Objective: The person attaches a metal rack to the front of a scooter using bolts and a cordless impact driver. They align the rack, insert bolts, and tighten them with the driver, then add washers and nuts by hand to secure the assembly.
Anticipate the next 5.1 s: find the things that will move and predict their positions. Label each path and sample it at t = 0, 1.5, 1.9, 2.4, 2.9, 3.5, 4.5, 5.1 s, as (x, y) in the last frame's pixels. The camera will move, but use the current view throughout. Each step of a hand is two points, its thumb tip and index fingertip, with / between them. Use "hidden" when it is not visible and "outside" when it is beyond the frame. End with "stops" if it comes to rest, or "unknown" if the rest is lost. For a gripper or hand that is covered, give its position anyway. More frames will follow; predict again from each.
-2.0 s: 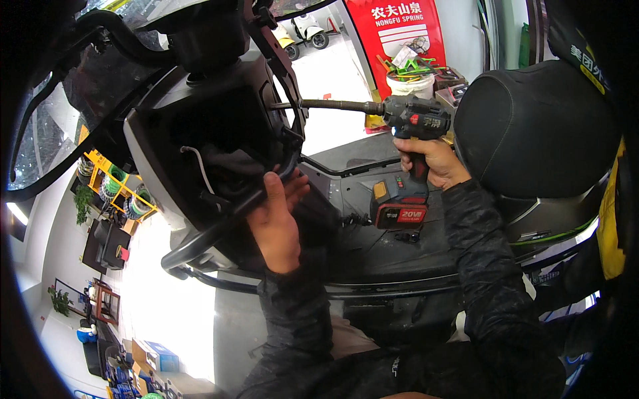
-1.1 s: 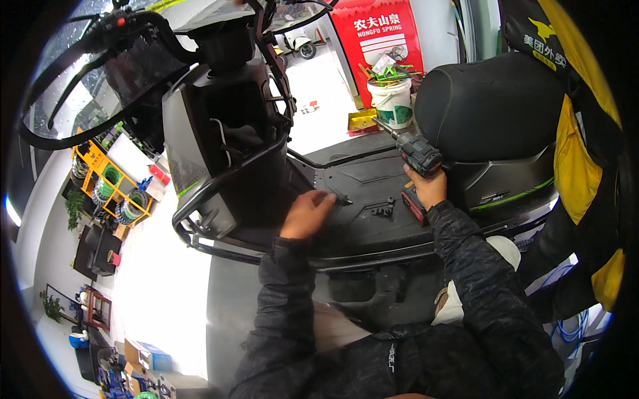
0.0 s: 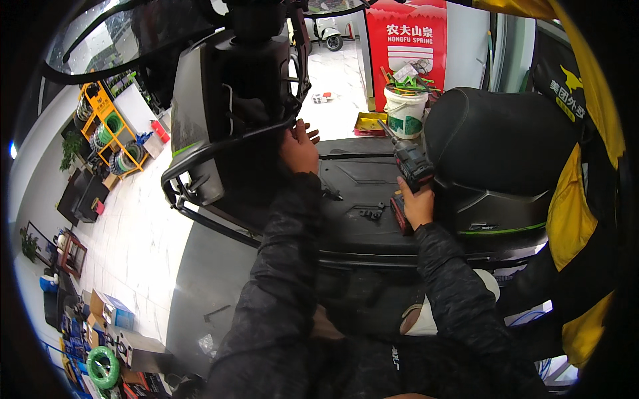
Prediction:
cordless impact driver: (412, 165) (391, 125) (385, 126) (386, 131) (383, 132) (384, 131) (422, 173) (408, 163)
black tubular metal rack: (236, 141) (241, 155) (240, 155) (239, 154) (237, 155) (236, 152) (236, 136) (235, 138)
left hand: (301, 122)/(302, 122) (292, 120)/(304, 117) (289, 121)/(299, 125) stops
right hand: (398, 181)/(410, 175) (388, 140)/(376, 149) (386, 140)/(374, 152) (386, 144)/(371, 155) (381, 144)/(371, 156) (381, 145)/(369, 157) (406, 185)/(411, 183) (363, 222)/(371, 210)

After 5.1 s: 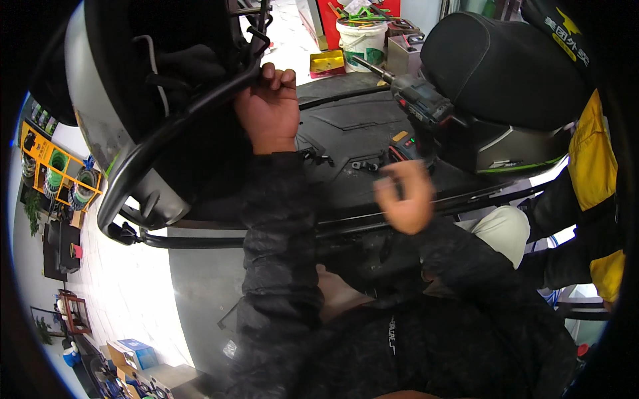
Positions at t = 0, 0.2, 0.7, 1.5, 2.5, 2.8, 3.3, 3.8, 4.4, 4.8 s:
black tubular metal rack: (178, 122) (178, 120) (180, 134) (186, 134) (188, 143) (197, 148) (202, 139) (197, 134) (190, 143) (178, 149)
small black clamp with bolt: hidden hidden hidden (258, 65) (258, 54) hidden hidden hidden (263, 52) (252, 73)
left hand: (243, 71)/(256, 70) (243, 72)/(257, 71) (244, 72)/(256, 71) (240, 78)/(255, 70) (241, 78)/(249, 63) (246, 79)/(256, 64) (253, 74)/(259, 60) (252, 74)/(254, 64) (273, 74)/(266, 64) (240, 89)/(251, 75)
right hand: (373, 181)/(381, 164) (323, 170)/(330, 152) (319, 133)/(321, 133) (262, 68)/(258, 82) (263, 56)/(258, 54) (284, 13)/(282, 12) (261, 1)/outside outside/(276, 1) (270, 65)/(266, 52) (257, 77)/(256, 74)

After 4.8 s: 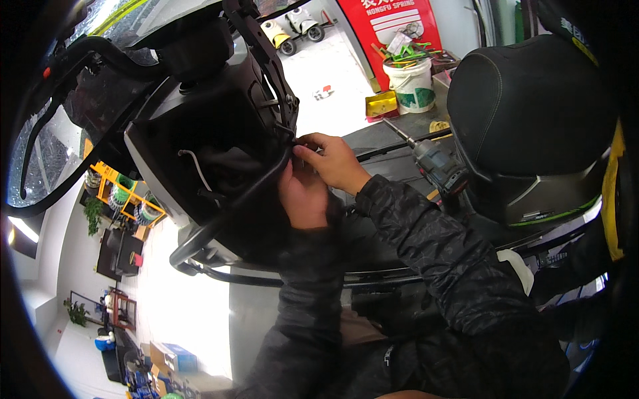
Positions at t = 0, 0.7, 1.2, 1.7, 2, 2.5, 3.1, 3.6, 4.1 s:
black tubular metal rack: (236, 207) (235, 198) (263, 181) stops
small black clamp with bolt: (294, 145) (284, 149) (281, 144) (275, 142) (274, 142) (279, 140) stops
left hand: (285, 159)/(293, 145) (289, 168)/(294, 165) (282, 149)/(253, 119) (275, 139)/(257, 121) (272, 135)/(255, 122) (282, 121)/(269, 125) (280, 111)/(264, 121) (284, 109)/(272, 121) (284, 108)/(266, 124)
right hand: (296, 151)/(297, 145) (288, 155)/(289, 151) (284, 154)/(284, 152) (280, 151)/(277, 151) (281, 152)/(275, 153) (282, 152)/(279, 148) (284, 149)/(283, 140) (283, 150)/(280, 139) (286, 149)/(284, 134)

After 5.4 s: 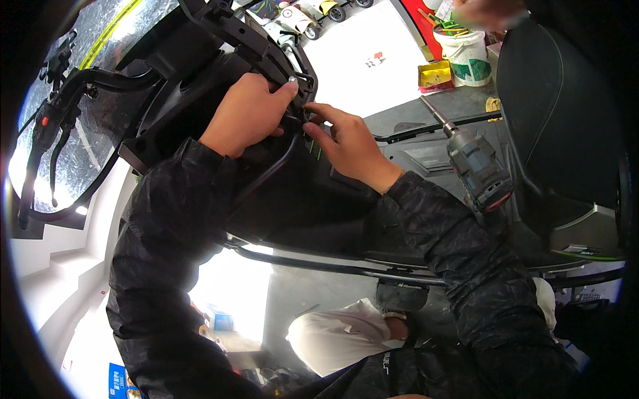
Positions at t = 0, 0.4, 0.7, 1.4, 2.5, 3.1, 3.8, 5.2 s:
small black clamp with bolt: (300, 117) (298, 114) (297, 113) (301, 111) hidden (313, 128) (326, 160) (425, 281)
left hand: (294, 85)/(281, 108) (297, 93)/(288, 108) (296, 98)/(288, 108) (281, 107)/(274, 106) (296, 111)/(294, 107) (290, 126)/(289, 117) (284, 131)/(290, 118) (424, 286)/(435, 274)
right hand: (309, 128)/(308, 109) (306, 127)/(305, 110) (305, 125)/(304, 110) (310, 120)/(306, 101) (323, 126)/(324, 108) (316, 141)/(322, 123) (332, 150)/(331, 143) (424, 267)/(425, 253)

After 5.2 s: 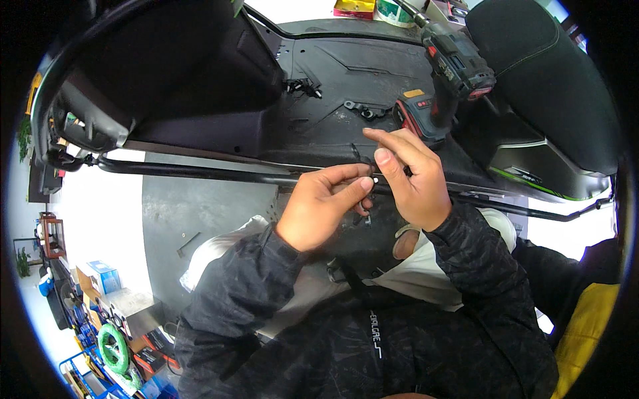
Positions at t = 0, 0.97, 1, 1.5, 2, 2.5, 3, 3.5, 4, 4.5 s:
small black clamp with bolt: (365, 180) (376, 169) (375, 169) (362, 163) (367, 169) (372, 165) (363, 169) stops
left hand: (369, 183)/(373, 172) (359, 169)/(369, 145) (358, 169)/(368, 143) (358, 173)/(355, 148) (369, 176)/(367, 160) (371, 170)/(372, 157) (352, 158)/(360, 161) (357, 167)/(355, 166) (352, 161)/(357, 163) (352, 161)/(355, 159)
right hand: (377, 156)/(371, 142) (382, 159)/(373, 190) (380, 164)/(371, 194) (364, 183)/(365, 184) (376, 159)/(383, 175) (381, 150)/(384, 166) (367, 164)/(367, 160) (366, 160)/(371, 173) (365, 165)/(366, 163) (363, 167)/(361, 161)

